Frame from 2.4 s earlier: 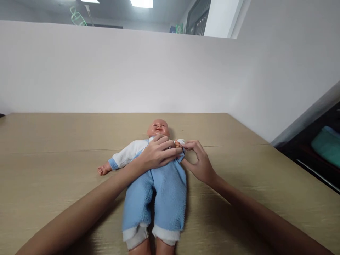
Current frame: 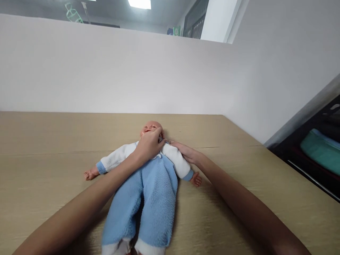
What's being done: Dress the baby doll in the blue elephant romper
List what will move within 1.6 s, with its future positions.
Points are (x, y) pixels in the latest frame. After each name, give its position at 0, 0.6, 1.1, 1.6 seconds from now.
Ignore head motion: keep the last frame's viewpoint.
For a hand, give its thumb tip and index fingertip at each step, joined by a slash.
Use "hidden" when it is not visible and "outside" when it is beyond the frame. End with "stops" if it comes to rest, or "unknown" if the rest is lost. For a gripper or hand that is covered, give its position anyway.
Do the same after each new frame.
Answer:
left hand: (164, 140)/(163, 139) (163, 138)/(159, 136) (166, 169)/(170, 154) (174, 159)/(177, 142)
right hand: (164, 143)/(162, 147) (180, 161)/(177, 151) (182, 164)/(180, 154) (183, 136)/(176, 146)

